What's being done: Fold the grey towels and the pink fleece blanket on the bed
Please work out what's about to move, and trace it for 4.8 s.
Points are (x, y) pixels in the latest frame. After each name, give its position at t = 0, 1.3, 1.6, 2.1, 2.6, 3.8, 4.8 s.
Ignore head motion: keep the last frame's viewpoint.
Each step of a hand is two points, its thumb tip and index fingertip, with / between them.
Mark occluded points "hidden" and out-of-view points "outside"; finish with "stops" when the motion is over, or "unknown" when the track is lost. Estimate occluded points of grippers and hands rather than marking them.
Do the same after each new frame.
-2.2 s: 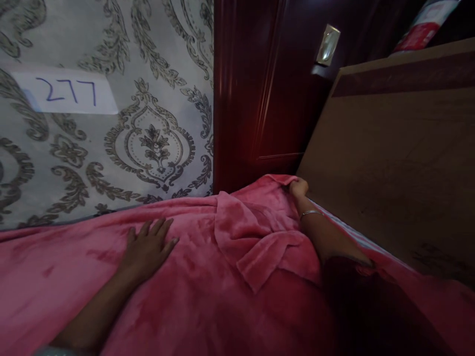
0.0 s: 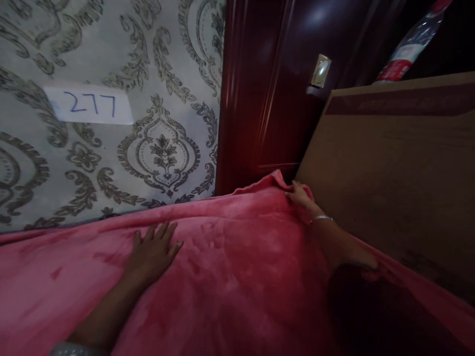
pink fleece blanket: (208, 282) (208, 278) (203, 286) (199, 283) (205, 285) (218, 275) (212, 284)
left hand: (177, 243)/(174, 225) (177, 237)/(172, 217) (180, 240)/(175, 221) (179, 246)/(176, 227) (184, 247)/(184, 226) (189, 254)/(196, 232) (192, 245)/(196, 228)
right hand: (286, 195)/(288, 183) (286, 176)/(290, 167) (280, 195)/(289, 180) (280, 197)/(281, 193) (263, 201)/(262, 196) (290, 207)/(290, 201) (380, 255)/(374, 256)

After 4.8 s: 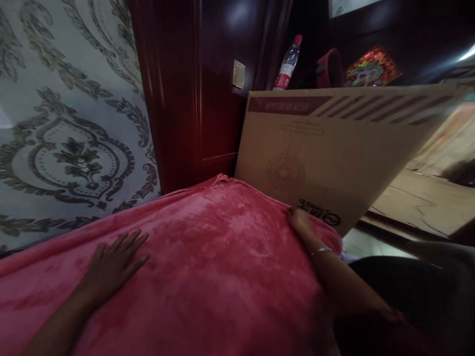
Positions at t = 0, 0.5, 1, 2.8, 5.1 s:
pink fleece blanket: (174, 282) (176, 286) hidden outside outside
right hand: (288, 211)/(287, 213) (317, 226)/(319, 226) unknown

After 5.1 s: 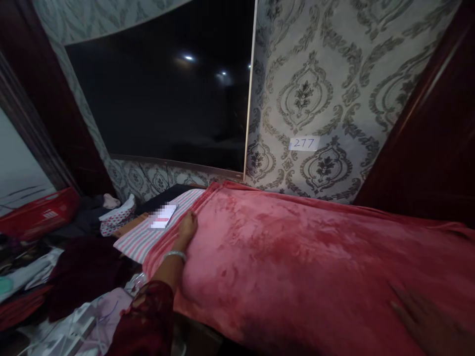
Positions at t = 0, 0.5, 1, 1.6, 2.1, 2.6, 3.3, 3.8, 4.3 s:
pink fleece blanket: (312, 267) (323, 284) (328, 284) (317, 280) (323, 284) (320, 279) (306, 272) (307, 269) (310, 275)
left hand: (195, 219)/(196, 216) (198, 218)/(202, 213) (206, 218)/(206, 211) (199, 210)/(198, 205) (200, 212)/(199, 210) (204, 216)/(202, 218) (202, 209)/(199, 208) (204, 217)/(204, 214) (200, 213)/(198, 213)

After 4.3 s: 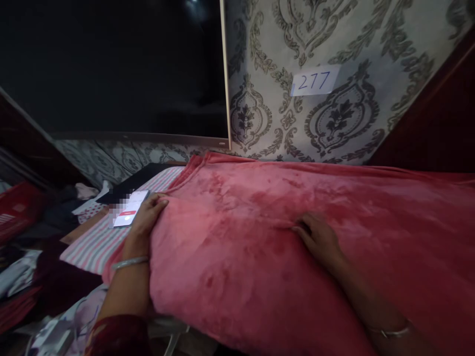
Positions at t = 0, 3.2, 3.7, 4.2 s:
pink fleece blanket: (312, 252) (281, 241) (307, 267) (326, 300)
right hand: (294, 225)/(294, 228) (419, 249)/(407, 250) (468, 244)/(451, 247) outside

